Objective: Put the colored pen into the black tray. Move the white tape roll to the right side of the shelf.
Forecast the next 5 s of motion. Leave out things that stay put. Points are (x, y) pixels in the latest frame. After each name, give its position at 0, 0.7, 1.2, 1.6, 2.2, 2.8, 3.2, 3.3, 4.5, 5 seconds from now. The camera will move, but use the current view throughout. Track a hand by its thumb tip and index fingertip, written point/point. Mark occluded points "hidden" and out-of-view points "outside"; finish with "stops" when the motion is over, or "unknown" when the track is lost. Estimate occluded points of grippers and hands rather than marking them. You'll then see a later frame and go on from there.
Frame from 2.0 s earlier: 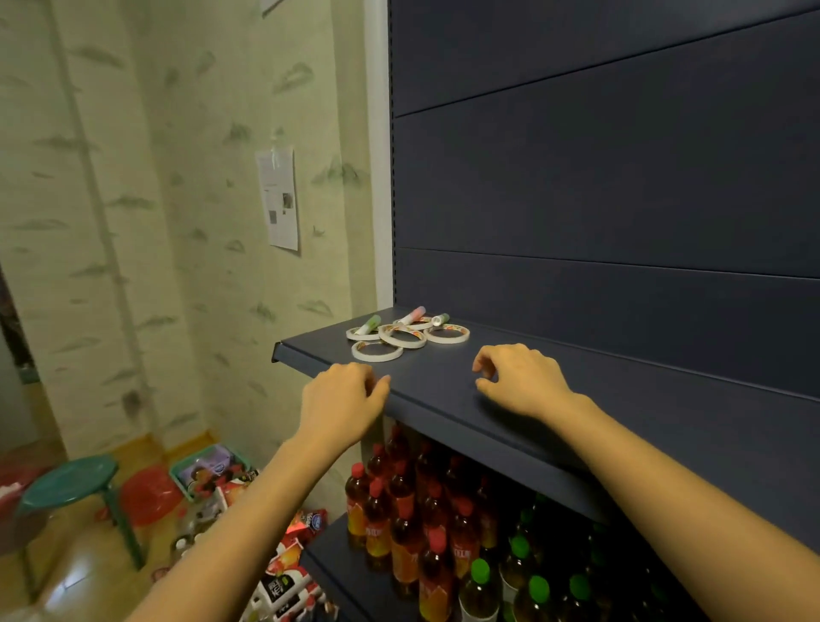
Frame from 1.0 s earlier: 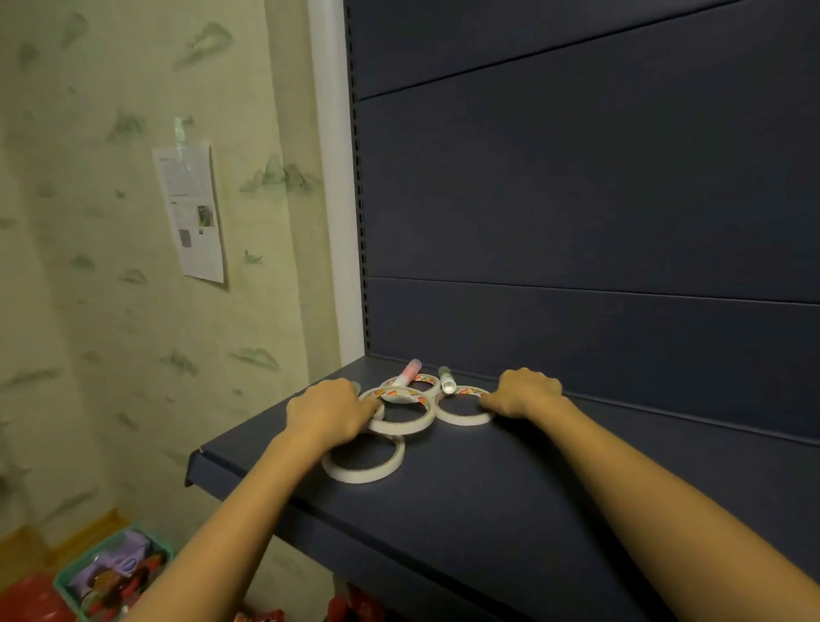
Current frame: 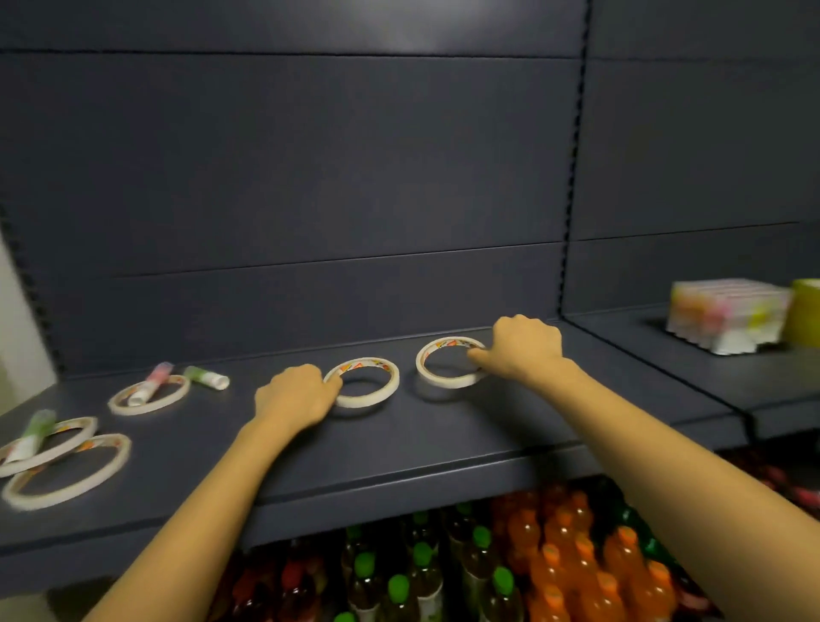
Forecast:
white tape roll: (363, 382) (778, 368) outside outside outside stops
white tape roll: (452, 362) outside outside outside outside outside stops
left hand: (334, 370)/(316, 398) (748, 352)/(735, 379) outside outside outside outside outside outside (356, 464)/(329, 491) (92, 456)/(78, 489)
right hand: (472, 344)/(504, 352) outside outside outside outside outside outside outside (410, 401)/(377, 384) (252, 381)/(241, 377)

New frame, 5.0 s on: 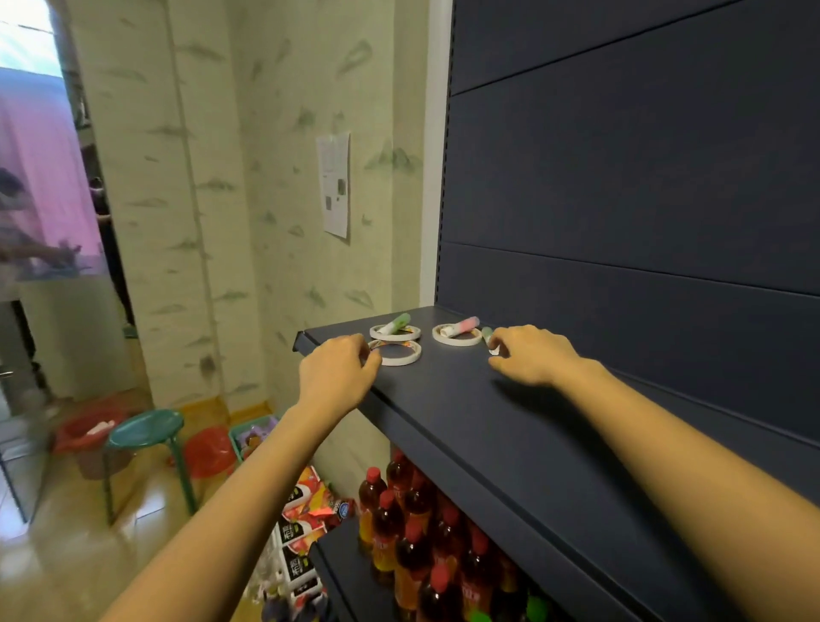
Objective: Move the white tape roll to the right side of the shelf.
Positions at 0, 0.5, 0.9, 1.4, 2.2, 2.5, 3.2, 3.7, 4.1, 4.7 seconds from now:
green pen: (396, 323) (396, 323) (396, 323) (398, 303) outside hidden hidden hidden hidden hidden
pink pen: (461, 326) (461, 326) (459, 316) (490, 305) hidden hidden hidden hidden hidden hidden
left hand: (375, 339)/(366, 354) (375, 297)/(371, 304) (393, 299)/(380, 309) (420, 290)/(392, 294) outside unknown
right hand: (490, 352)/(490, 347) (457, 310)/(478, 304) (455, 301)/(473, 292) (492, 289)/(503, 281) unknown

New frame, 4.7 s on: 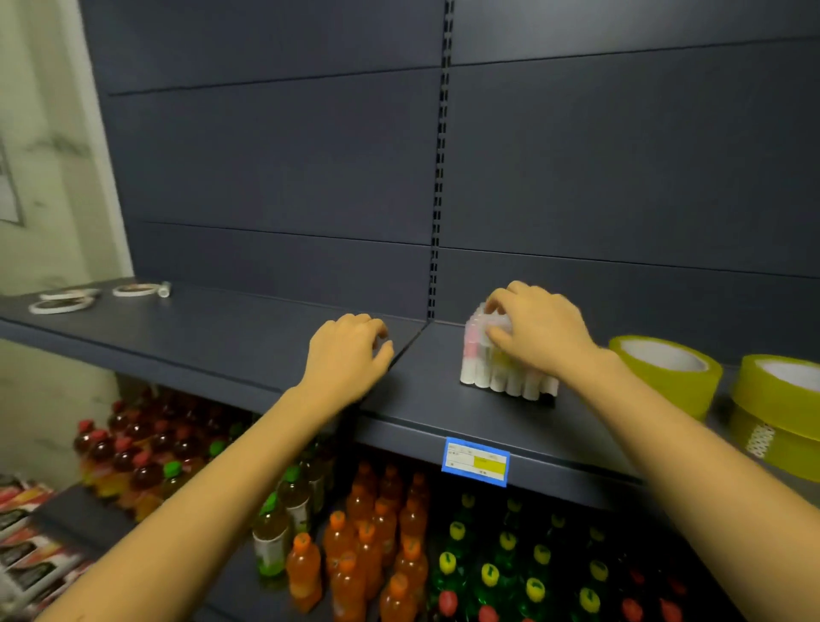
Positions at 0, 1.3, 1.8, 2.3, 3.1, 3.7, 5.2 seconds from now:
white tape roll: (69, 295) (69, 295) (69, 295) (72, 294) (162, 287) (284, 349) (523, 302)
green pen: (164, 290) (164, 290) (164, 289) (171, 268) (199, 293) (324, 399) (551, 372)
left hand: (390, 332)/(386, 330) (1, 308)/outside (17, 276)/(8, 295) (62, 284)/(41, 298) (149, 274)/(133, 283) (262, 323)/(234, 338) (495, 279)/(468, 298)
right hand: (488, 320)/(487, 302) (104, 299)/(113, 296) (150, 275)/(161, 281) (149, 259)/(166, 247) (178, 277)/(198, 269) (301, 375)/(330, 359) (553, 352)/(562, 326)

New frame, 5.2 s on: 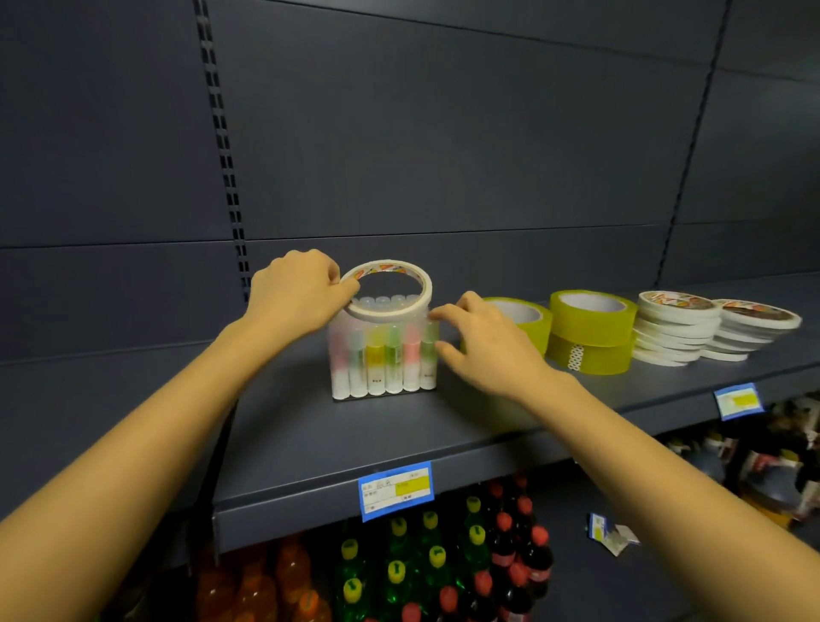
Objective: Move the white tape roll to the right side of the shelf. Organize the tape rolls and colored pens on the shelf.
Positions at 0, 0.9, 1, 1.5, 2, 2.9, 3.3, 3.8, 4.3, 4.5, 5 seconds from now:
white tape roll: (386, 290) (688, 283) (692, 288) (682, 297) stops
left hand: (352, 270)/(326, 299) (650, 272)/(640, 281) (649, 279)/(646, 284) (632, 254)/(604, 266) (393, 349)/(360, 375) outside outside outside outside outside outside
right hand: (432, 335)/(429, 306) (757, 304)/(754, 309) (768, 305)/(765, 309) (717, 288)/(706, 288) (489, 351)/(467, 347) outside outside outside outside outside outside

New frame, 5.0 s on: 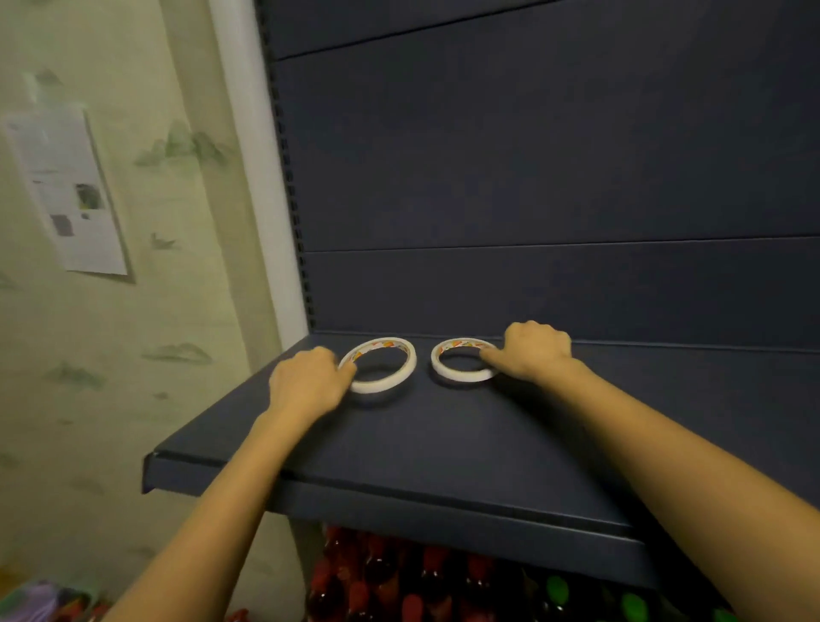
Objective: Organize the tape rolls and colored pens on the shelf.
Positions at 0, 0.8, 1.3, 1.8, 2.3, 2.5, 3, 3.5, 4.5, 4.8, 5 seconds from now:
white tape roll: (378, 364) outside hidden hidden hidden outside hidden hidden hidden hidden hidden
white tape roll: (465, 359) outside hidden hidden hidden hidden hidden hidden hidden hidden hidden
left hand: (351, 354)/(331, 382) outside unknown

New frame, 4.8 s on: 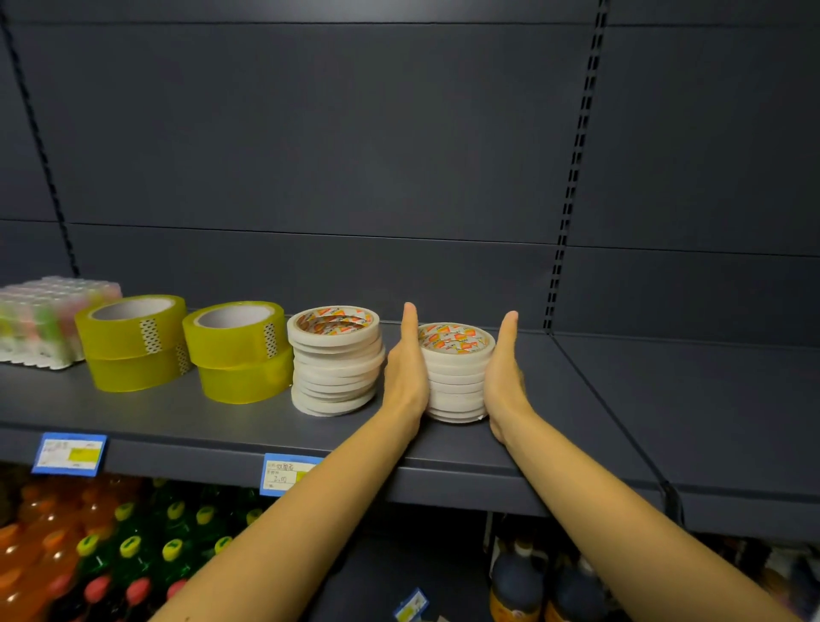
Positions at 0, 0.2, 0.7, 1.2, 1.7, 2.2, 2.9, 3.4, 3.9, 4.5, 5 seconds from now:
white tape roll: (334, 324) (334, 324) (334, 324) (334, 324) (334, 324) (334, 324) (334, 324) (318, 321) (340, 328) stops
white tape roll: (455, 341) (457, 339) (461, 340) (450, 339) (448, 340) (475, 346) (489, 346) stops
shorter stack of white tape rolls: (455, 375) (457, 375) (458, 377) (456, 381) (461, 381) (471, 383) (458, 383) stops
left hand: (412, 302)/(452, 331) (409, 301)/(445, 329) (415, 303)/(459, 332) (425, 312)/(449, 337) (428, 311)/(467, 341) (437, 317)/(473, 343) (295, 326)/(302, 325) (285, 305)/(316, 321) (282, 313)/(324, 322) (284, 304)/(326, 321) (288, 304)/(328, 320)
right hand: (511, 311)/(466, 344) (517, 309)/(468, 341) (519, 309)/(468, 335) (450, 425)/(450, 375) (425, 399)/(451, 390) (522, 329)/(482, 349) (312, 346)/(311, 300) (320, 401)/(338, 354) (377, 286)/(362, 278) (395, 316)/(352, 325) (396, 309)/(357, 323)

